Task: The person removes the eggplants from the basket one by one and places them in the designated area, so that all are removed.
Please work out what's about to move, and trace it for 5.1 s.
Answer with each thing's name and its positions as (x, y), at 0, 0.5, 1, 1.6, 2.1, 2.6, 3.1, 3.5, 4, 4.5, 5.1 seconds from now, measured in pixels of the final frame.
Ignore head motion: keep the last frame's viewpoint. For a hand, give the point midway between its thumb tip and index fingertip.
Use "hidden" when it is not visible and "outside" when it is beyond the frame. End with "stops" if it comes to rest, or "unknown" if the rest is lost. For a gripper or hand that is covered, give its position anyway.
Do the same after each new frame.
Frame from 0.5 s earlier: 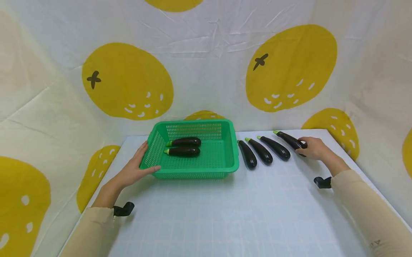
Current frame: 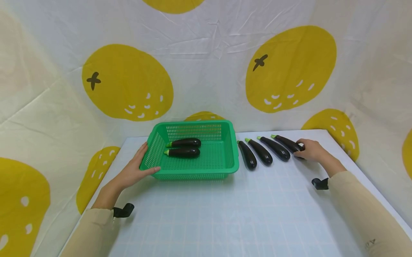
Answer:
dark purple eggplant: (183, 153) (183, 153) (183, 153) (183, 153) (183, 153) (183, 153) (183, 153) (181, 153) (186, 152) (186, 152) (190, 147)
right hand: (298, 150) (299, 148) (287, 141) (259, 136) (229, 139) (205, 137) (187, 147) (185, 155) (191, 154) (190, 153) (195, 152)

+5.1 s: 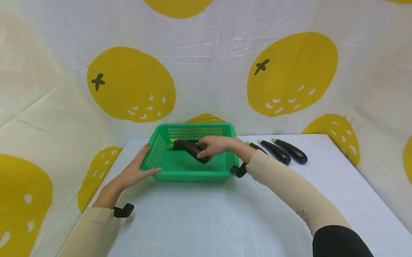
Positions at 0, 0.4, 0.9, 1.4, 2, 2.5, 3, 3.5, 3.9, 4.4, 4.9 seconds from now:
dark purple eggplant: (191, 149) (200, 151) (213, 148) (222, 143) (241, 143) (271, 136) (295, 136) (306, 141) (303, 143) stops
right hand: (196, 154) (204, 155) (217, 153) (227, 150) (247, 152) (278, 143) (303, 142) (315, 146) (314, 149) stops

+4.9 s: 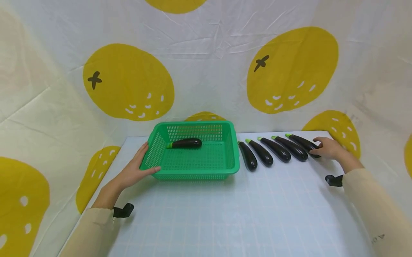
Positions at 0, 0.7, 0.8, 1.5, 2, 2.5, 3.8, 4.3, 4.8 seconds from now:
right hand: (315, 148) (299, 142) (294, 142) (262, 144) (242, 148) (216, 153) (190, 142) stops

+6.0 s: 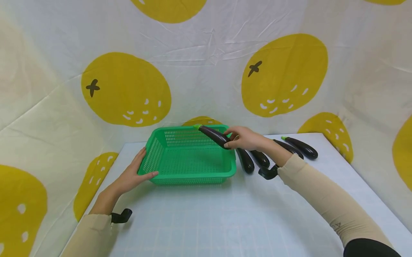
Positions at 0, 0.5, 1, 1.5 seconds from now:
dark purple eggplant: (216, 136) (231, 138) (241, 146) (265, 144)
right hand: (224, 141) (241, 145) (252, 153) (276, 151)

